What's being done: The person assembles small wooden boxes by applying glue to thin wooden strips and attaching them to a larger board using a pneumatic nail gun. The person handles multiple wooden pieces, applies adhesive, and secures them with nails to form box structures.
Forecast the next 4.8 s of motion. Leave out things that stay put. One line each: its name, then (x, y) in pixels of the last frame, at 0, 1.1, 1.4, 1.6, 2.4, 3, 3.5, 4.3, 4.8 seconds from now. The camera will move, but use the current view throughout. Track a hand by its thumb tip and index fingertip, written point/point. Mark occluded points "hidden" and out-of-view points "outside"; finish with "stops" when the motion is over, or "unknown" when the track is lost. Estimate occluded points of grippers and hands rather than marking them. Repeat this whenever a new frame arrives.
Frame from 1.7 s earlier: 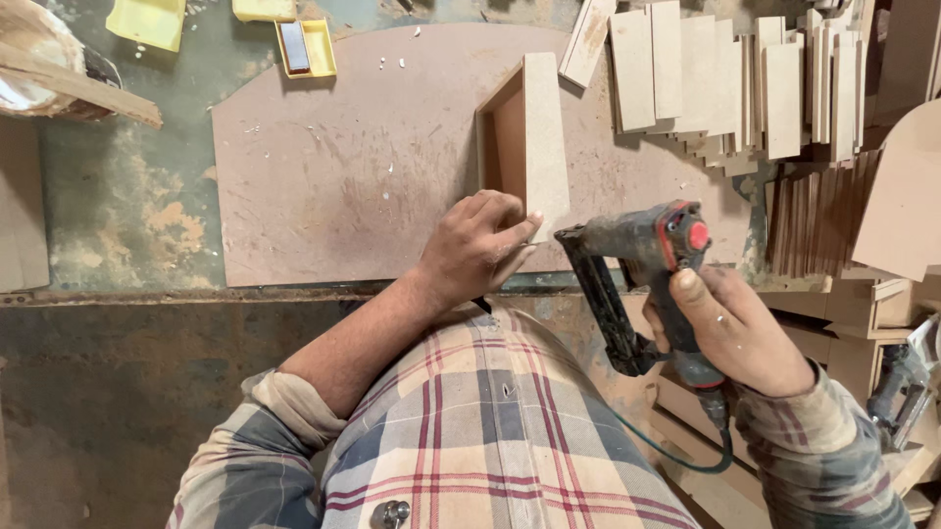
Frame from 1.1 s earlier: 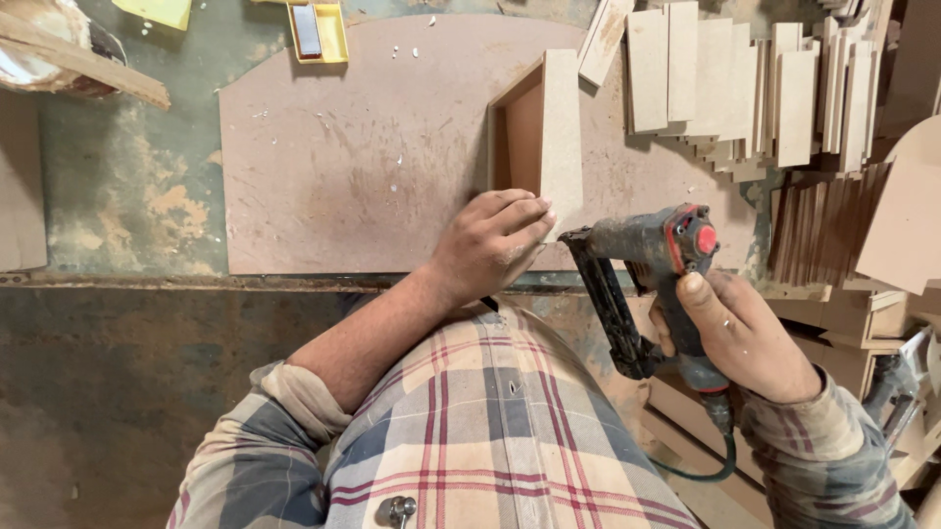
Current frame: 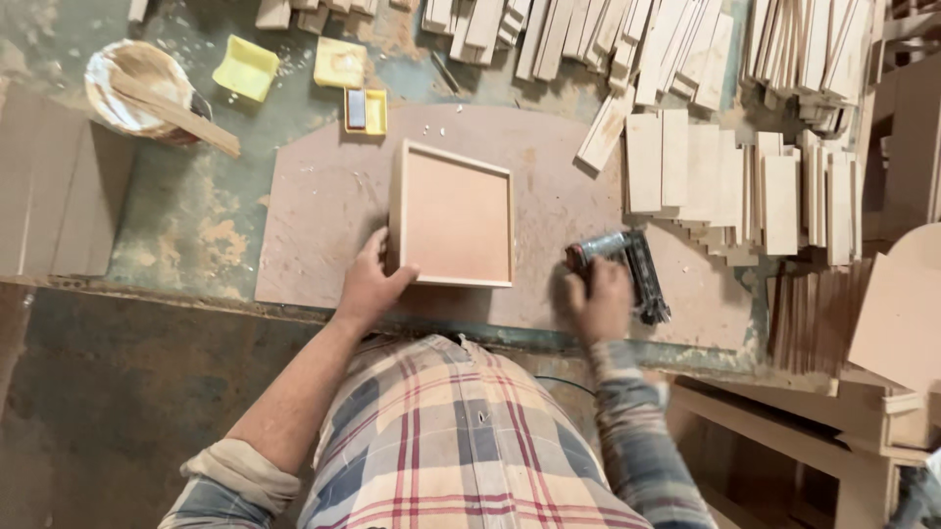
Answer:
shallow wooden box: (454, 216) (477, 217) (480, 209) (479, 206) (479, 211) (472, 219) (484, 217) (481, 216) (493, 218)
left hand: (417, 266)/(389, 226) (494, 302)/(497, 265) (490, 302)/(491, 264) (438, 209)/(431, 172) (442, 179)/(441, 169) (440, 180)/(441, 171) (437, 184)/(444, 152) (484, 306)/(488, 286) (498, 305)/(490, 288)
right hand: (571, 277)/(593, 260) (512, 298)/(504, 277) (514, 295)/(504, 270) (515, 292)/(507, 266) (453, 148)/(460, 76) (450, 135)/(451, 81) (522, 310)/(521, 271) (520, 300)/(519, 270) (589, 288)/(621, 263)

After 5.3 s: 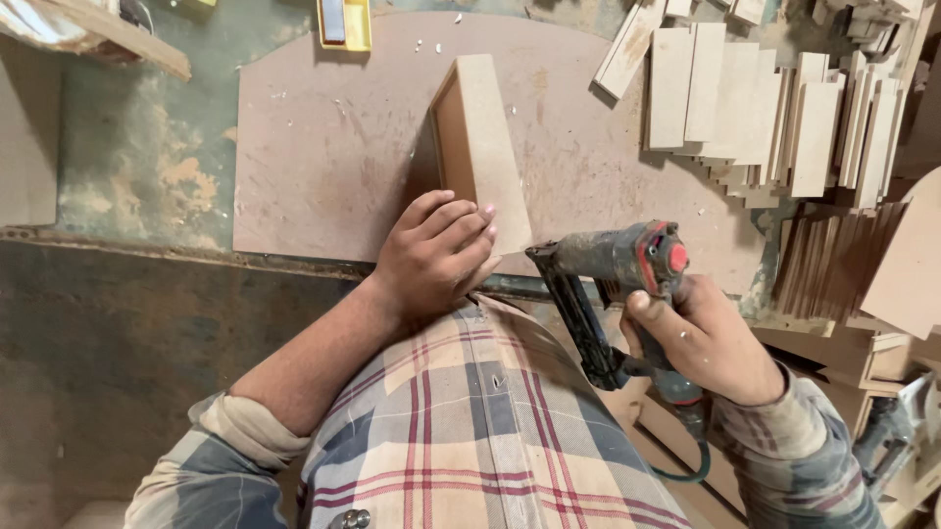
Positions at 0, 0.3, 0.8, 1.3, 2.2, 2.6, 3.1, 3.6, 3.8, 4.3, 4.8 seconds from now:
shallow wooden box: (476, 154) (473, 151) (471, 152) (472, 147) (433, 166) (513, 164) (483, 149) (492, 145) (494, 133) (520, 135) (512, 144)
pneumatic nail gun: (617, 294) (615, 291) (610, 286) (609, 281) (608, 208) (624, 212) (624, 212) (624, 212) (624, 212) (624, 212) (605, 210)
left hand: (498, 251)/(490, 232) (494, 246)/(487, 239) (489, 244)/(494, 232) (493, 243)/(500, 230) (382, 238)/(373, 137) (500, 102)/(544, 81) (502, 257)/(506, 223) (523, 248)/(517, 228) (529, 243)/(527, 226) (538, 233)/(535, 215) (546, 234)/(532, 220)
right hand: (634, 288)/(641, 325) (623, 287)/(635, 328) (619, 288)/(627, 328) (614, 286)/(621, 325) (561, 232)/(592, 177) (524, 223)/(532, 196) (531, 243)/(542, 207) (541, 238)/(536, 219) (551, 232)/(533, 216) (553, 211)/(553, 184) (568, 247)/(599, 197)

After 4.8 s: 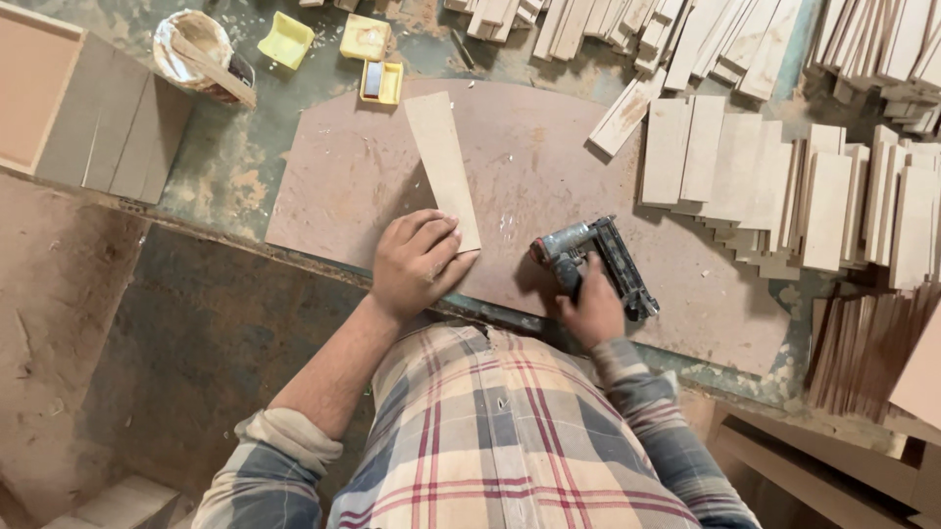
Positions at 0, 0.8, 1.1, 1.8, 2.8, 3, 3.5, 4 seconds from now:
shallow wooden box: (441, 170) (432, 164) (427, 158) (431, 163) (436, 151) (436, 153) (401, 178) (464, 172)
pneumatic nail gun: (594, 264) (525, 274) (527, 265) (532, 261) (522, 259) (524, 259) (604, 217) (556, 228)
left hand: (472, 254)/(458, 239) (458, 251)/(455, 233) (457, 246)/(456, 231) (464, 242)/(465, 233) (465, 244)/(467, 215) (470, 246)/(463, 201) (417, 224)/(370, 180) (442, 238)/(453, 223)
right hand: (559, 298)/(594, 253) (528, 261)/(551, 311) (529, 256)/(548, 308) (533, 245)/(547, 287) (527, 242)/(538, 267) (523, 244)/(540, 282) (589, 232)/(620, 212) (483, 250)/(484, 216)

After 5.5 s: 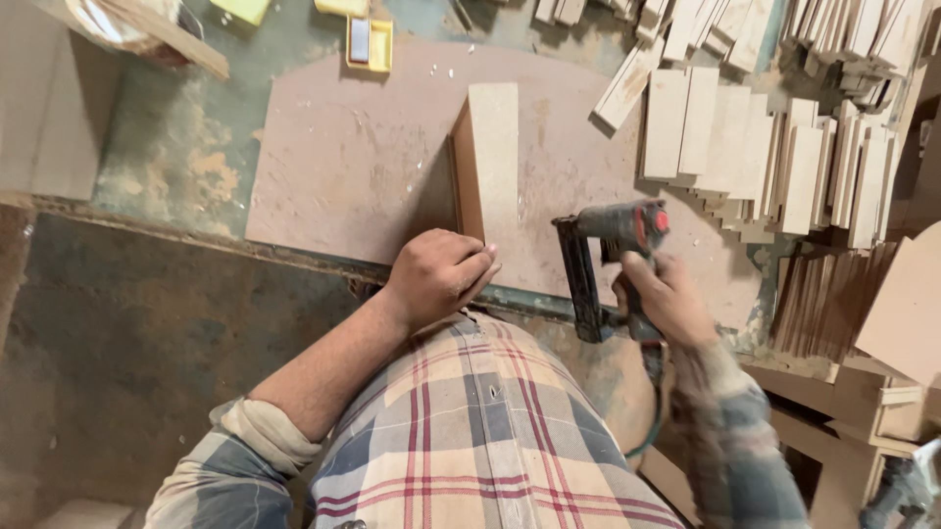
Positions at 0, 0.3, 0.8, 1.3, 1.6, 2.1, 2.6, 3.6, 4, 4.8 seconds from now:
shallow wooden box: (487, 165) (487, 171) (482, 171) (485, 172) (490, 169) (489, 165) (486, 165) (396, 273) (66, 128) outside
pneumatic nail gun: (610, 264) (596, 295) (594, 298) (600, 296) (605, 292) (603, 288) (612, 285) (639, 216) stops
left hand: (494, 263)/(489, 256) (498, 262)/(492, 262) (500, 260)/(493, 262) (503, 262)/(498, 261) (510, 275)/(506, 251) (511, 278)/(507, 252) (514, 279)/(503, 254) (317, 320)/(300, 264) outside (26, 167)/outside
right hand: (624, 254)/(616, 279) (626, 295)/(628, 339) (619, 292)/(627, 341) (625, 294)/(633, 346) (638, 283)/(631, 323) (628, 280)/(626, 320) (643, 282)/(635, 309) (472, 235)/(465, 210) (193, 103)/(202, 87) (88, 15)/outside

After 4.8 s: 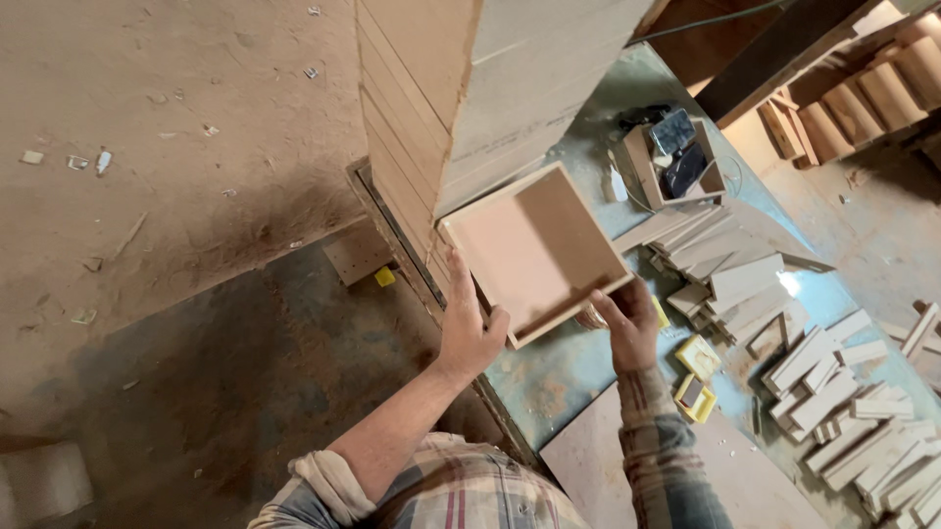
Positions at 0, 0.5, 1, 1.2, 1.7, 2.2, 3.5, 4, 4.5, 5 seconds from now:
shallow wooden box: (535, 253) (533, 253) (526, 257) (533, 258) (611, 231) stops
bunch of wide grooved wooden strips: hidden hidden hidden hidden hidden hidden outside outside outside (613, 468)
bunch of narrow grooved wooden strips: hidden hidden hidden hidden hidden hidden (699, 423) (647, 448) (560, 425) (607, 470)
left hand: (495, 307)/(453, 254) (492, 305)/(451, 258) (482, 305)/(439, 258) (491, 306)/(442, 257) (485, 405)/(496, 399) (534, 482)/(546, 489) (672, 457)/(672, 421) (658, 483)/(664, 465) (570, 436)/(572, 421) (599, 486)/(612, 455)
right hand: (597, 295)/(608, 270) (594, 287)/(605, 265) (586, 272)/(598, 258) (589, 264)/(597, 250) (564, 483)/(554, 485) outside outside outside outside (576, 492)/(601, 461)

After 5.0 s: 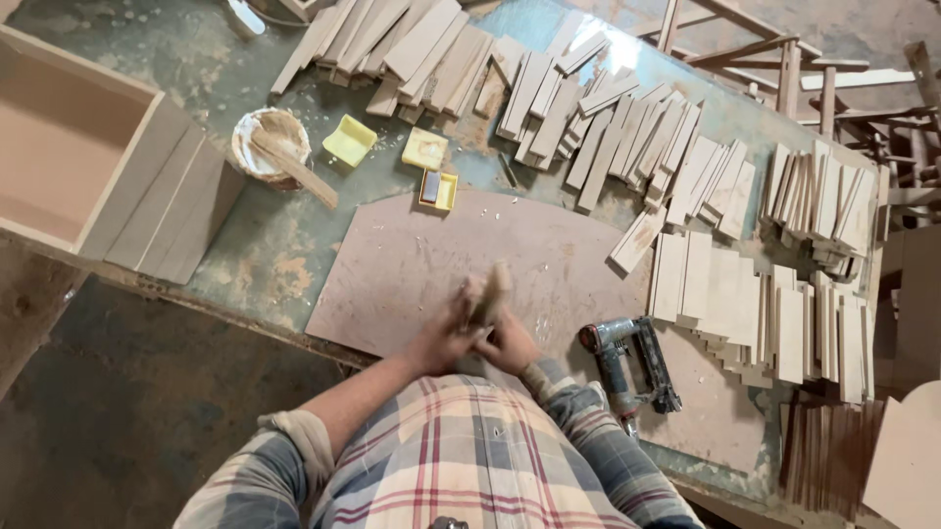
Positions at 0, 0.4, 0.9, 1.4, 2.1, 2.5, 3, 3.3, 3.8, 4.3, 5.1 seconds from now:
bunch of wide grooved wooden strips: (493, 298) (497, 296) (489, 305) (485, 315) (495, 302) (519, 320) (499, 355) (502, 330) (497, 325) (497, 321) (479, 327)
bunch of narrow grooved wooden strips: (476, 306) (488, 303) (481, 311) (478, 319) (475, 322) (466, 313) (490, 333) (486, 329) (490, 328) (490, 326) (469, 329)
left hand: (474, 323)/(477, 291) (469, 324)/(479, 293) (467, 333)/(475, 301) (468, 335)/(474, 307) (487, 359)/(485, 328) (473, 329)/(467, 303) (477, 335)/(490, 312) (479, 336)/(490, 317) (477, 335)/(489, 313) (473, 335)/(489, 311) (482, 347)/(470, 346)
right hand: (475, 340)/(480, 302) (474, 335)/(480, 297) (477, 337)/(483, 295) (480, 340)/(483, 301) (474, 341)/(469, 303) (506, 347)/(513, 305) (482, 367)/(495, 300) (485, 350)/(482, 314) (485, 348)/(486, 306) (487, 345)/(487, 305) (509, 355)/(520, 302)

